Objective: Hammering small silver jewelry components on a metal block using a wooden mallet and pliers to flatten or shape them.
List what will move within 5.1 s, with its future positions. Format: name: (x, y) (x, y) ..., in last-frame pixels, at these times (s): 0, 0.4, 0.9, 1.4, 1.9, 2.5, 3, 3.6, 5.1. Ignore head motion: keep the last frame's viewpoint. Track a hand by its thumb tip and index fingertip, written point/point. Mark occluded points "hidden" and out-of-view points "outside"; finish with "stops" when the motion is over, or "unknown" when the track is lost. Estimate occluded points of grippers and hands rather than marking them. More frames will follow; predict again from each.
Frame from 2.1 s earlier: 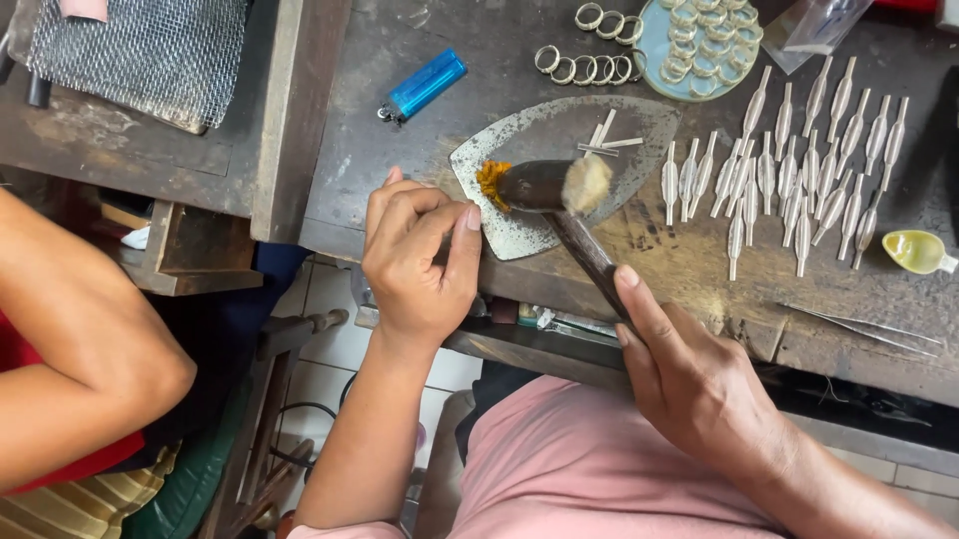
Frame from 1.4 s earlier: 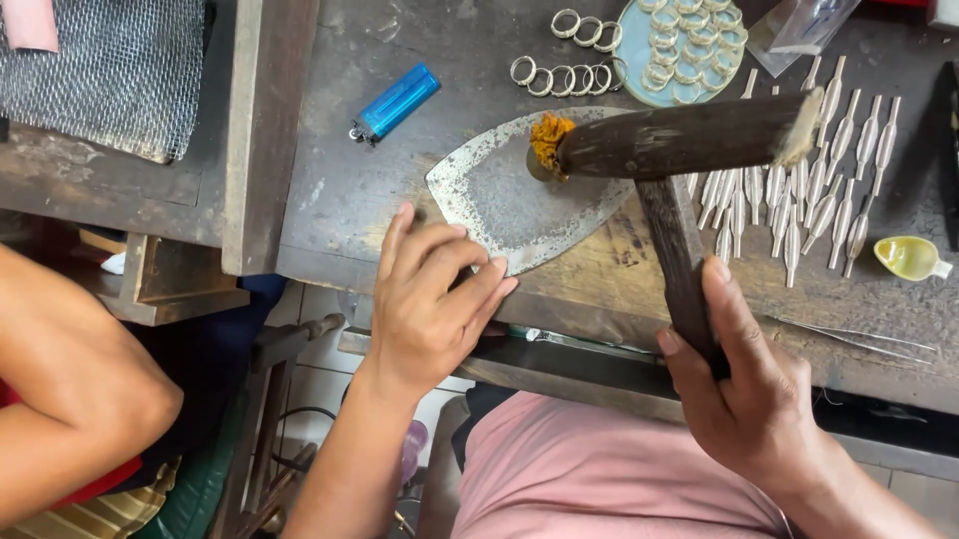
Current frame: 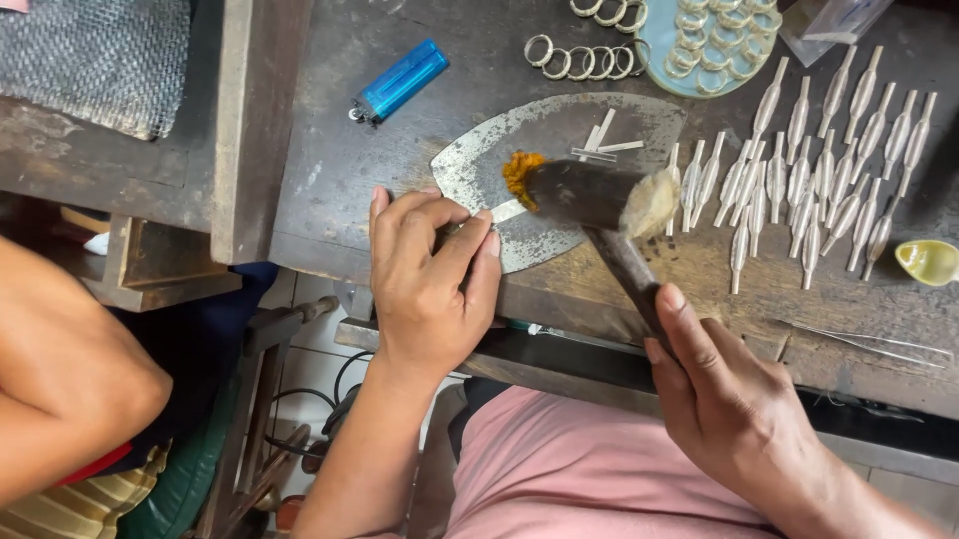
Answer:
dark wooden mallet with orange tuft: (602, 231) (613, 221) (655, 202) (621, 216) (598, 227) (592, 263) (655, 234) (651, 230) (567, 197)
flat tapered silver strip: (503, 213) (517, 209) (520, 207) (519, 217) (519, 217) (519, 217) (540, 248) hidden (515, 214)
left hand: (489, 232)/(490, 224) (493, 225)/(489, 220) (543, 269)/(528, 235) (525, 263)/(510, 237) (481, 243)/(477, 236) (486, 246)/(481, 234) (544, 297)/(540, 294) (510, 166)/(493, 159) (538, 267)/(517, 229)
right hand: (659, 354)/(678, 299) (660, 361)/(686, 293) (686, 358)/(723, 291) (663, 366)/(690, 297) (645, 371)/(668, 310) (644, 382)/(661, 325) (684, 378)/(727, 319) (685, 379)/(727, 317) (628, 346)/(637, 279)

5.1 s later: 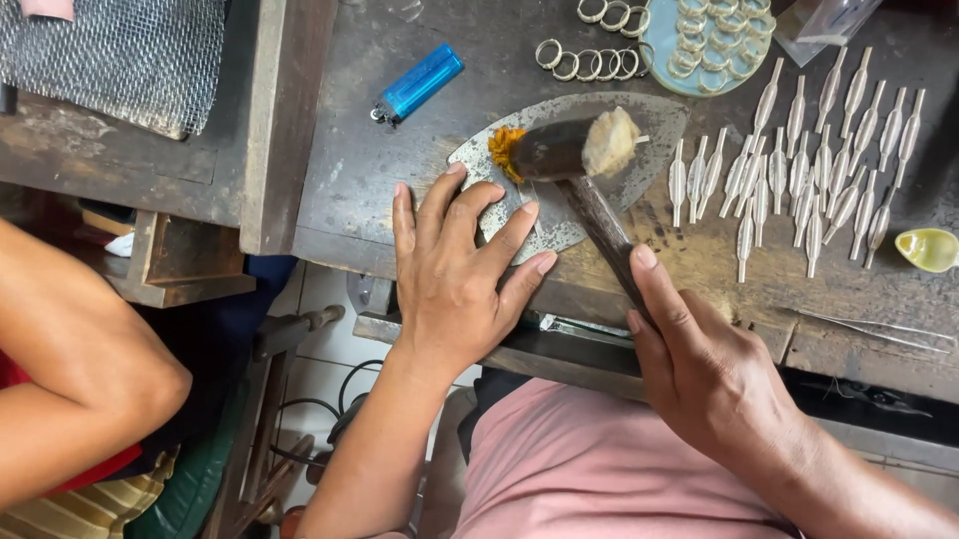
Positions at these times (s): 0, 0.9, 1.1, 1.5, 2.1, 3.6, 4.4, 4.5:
dark wooden mallet with orange tuft: (577, 186) (682, 196) (681, 199) (593, 228) (592, 236) (568, 264) (561, 271) (560, 271)
flat tapered silver strip: (529, 201) (544, 232) (541, 246) (495, 265) (500, 263) (489, 262) hidden hidden
left hand: (551, 251)/(530, 216) (563, 276)/(546, 258) (533, 275)/(529, 257) (468, 281)/(474, 272) (492, 279)/(484, 297) (462, 265)/(460, 297) (458, 270)/(459, 296) (457, 272)/(458, 297)
right hand: (639, 328)/(647, 260) (709, 358)/(752, 289) (705, 361)/(747, 289) (659, 375)/(674, 300) (662, 375)/(670, 305) (647, 383)/(652, 326) (639, 384)/(634, 331) (639, 383)/(635, 326)

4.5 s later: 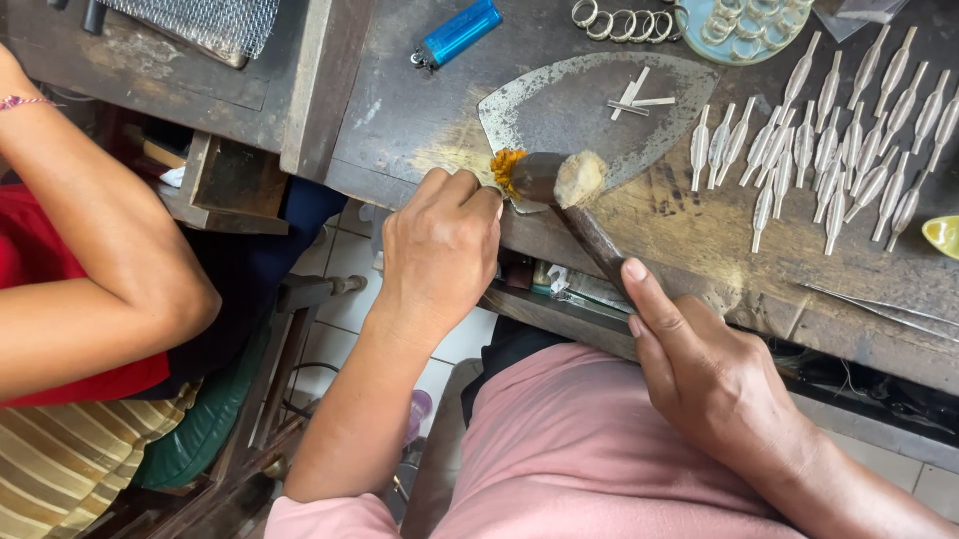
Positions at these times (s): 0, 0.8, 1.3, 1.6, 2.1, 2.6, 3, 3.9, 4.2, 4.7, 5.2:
dark wooden mallet with orange tuft: (572, 214) (584, 217) (577, 224) (576, 221) (579, 219) (578, 227) (582, 202) (709, 146) (703, 143) (636, 152) (591, 145)
flat tapered silver strip: hidden hidden hidden hidden hidden hidden (508, 193) (550, 151) (545, 153) (537, 138) (535, 143)
left hand: (474, 207)/(472, 230) (473, 204)/(473, 229) (474, 204)/(473, 231) (475, 200)/(472, 230) (473, 202)/(474, 232) (477, 204)/(475, 227) (482, 203)/(477, 227) (547, 192)/(545, 181) (566, 210)/(549, 171) (558, 202)/(540, 170) (560, 210)/(538, 167)
right hand: (638, 331)/(639, 268) (646, 333)/(650, 277) (640, 329)/(638, 273) (643, 328)/(639, 272) (644, 327)/(644, 270) (643, 326)/(639, 274) (649, 330)/(657, 267) (717, 303)/(765, 237) (709, 294)/(754, 229) (668, 286)/(691, 220) (639, 274)/(648, 204)

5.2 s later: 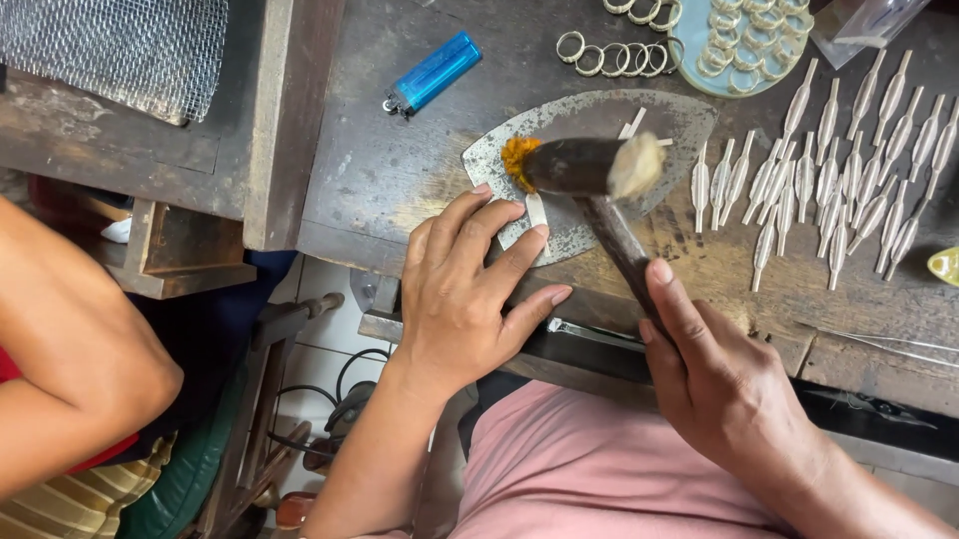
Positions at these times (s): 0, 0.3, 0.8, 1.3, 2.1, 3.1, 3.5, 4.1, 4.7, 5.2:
dark wooden mallet with orange tuft: (593, 204) (643, 191) (636, 229) (643, 210) (616, 204) (603, 218) (621, 204) (619, 186) (595, 172) (598, 236)
flat tapered silver strip: (536, 211) (557, 237) hidden hidden hidden hidden (552, 220) (546, 203) (548, 200) hidden
left hand: (569, 284)/(541, 237) (568, 289)/(562, 285) (526, 163)/(540, 147) (573, 245)/(558, 213) (552, 244)/(542, 223) (490, 236)/(515, 226) (509, 243)/(531, 236) (548, 249)/(546, 232) (541, 243)/(545, 230) (506, 236)/(514, 216)
right hand: (651, 336)/(663, 273) (677, 344)/(711, 277) (685, 364)/(711, 297) (699, 364)/(723, 286) (676, 369)/(708, 308) (672, 382)/(692, 317) (674, 374)/(701, 315) (670, 362)/(698, 303) (660, 351)/(678, 284) (660, 375)/(678, 315)

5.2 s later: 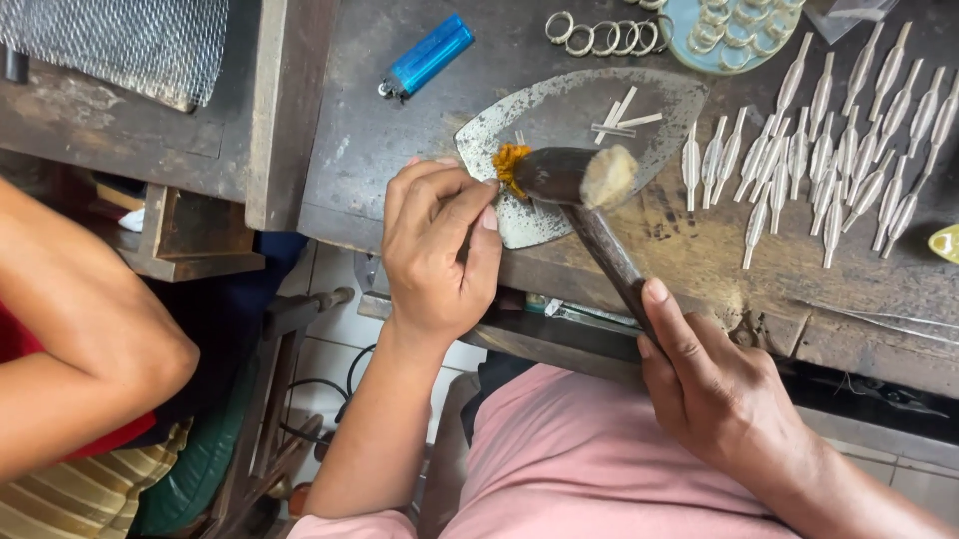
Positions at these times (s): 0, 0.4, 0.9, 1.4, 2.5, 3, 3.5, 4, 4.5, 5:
dark wooden mallet with orange tuft: (583, 213) (585, 215) (632, 202) (666, 197) (559, 161) (556, 167) (576, 212) (632, 199) (690, 180) (659, 188)
flat tapered silver strip: hidden hidden hidden (533, 178) (518, 184) (522, 182) (526, 185) (526, 185) (542, 208) (542, 202)
left hand: (484, 208)/(494, 190) (485, 208)/(492, 193) (562, 254)/(553, 232) (518, 131)/(521, 144) (543, 244)/(523, 201) (541, 245)/(524, 203) (511, 237)/(485, 208) (510, 232)/(506, 203) (539, 234)/(536, 208) (535, 248)/(520, 220)
right hand: (647, 351)/(661, 288) (655, 351)/(669, 291) (684, 355)/(716, 300) (708, 364)/(748, 308) (635, 323)/(644, 255) (630, 326)/(642, 260) (649, 351)/(657, 289) (688, 369)/(720, 307) (719, 364)/(764, 303) (702, 361)/(739, 301)

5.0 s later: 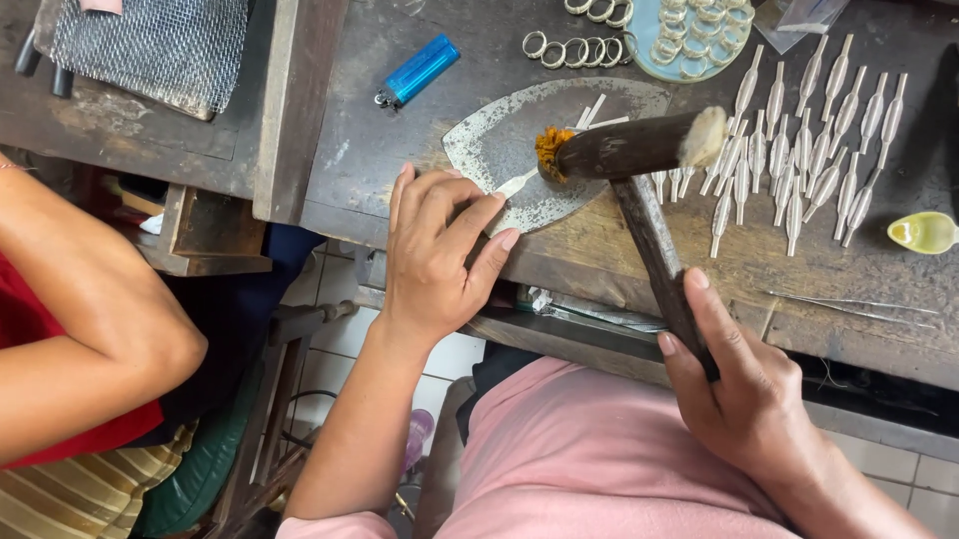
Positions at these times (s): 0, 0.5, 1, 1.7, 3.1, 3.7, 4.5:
dark wooden mallet with orange tuft: (629, 181) (563, 195) (545, 176) (599, 163) (545, 187) (554, 204) (539, 151)
flat tapered silver strip: (514, 186) (485, 194) (487, 186) (501, 186) (489, 174) stops
left hand: (511, 232)/(499, 207) (472, 213)/(469, 201) (472, 211)/(469, 204) (496, 218)/(486, 199) (474, 208)/(472, 198) (475, 207)/(472, 200) (507, 227)/(494, 199)
right hand: (675, 343)/(704, 282) (636, 333)/(640, 271) (618, 324)/(625, 258) (653, 324)/(674, 263) (618, 323)/(619, 260) (625, 334)/(629, 276) (619, 307)/(623, 239)

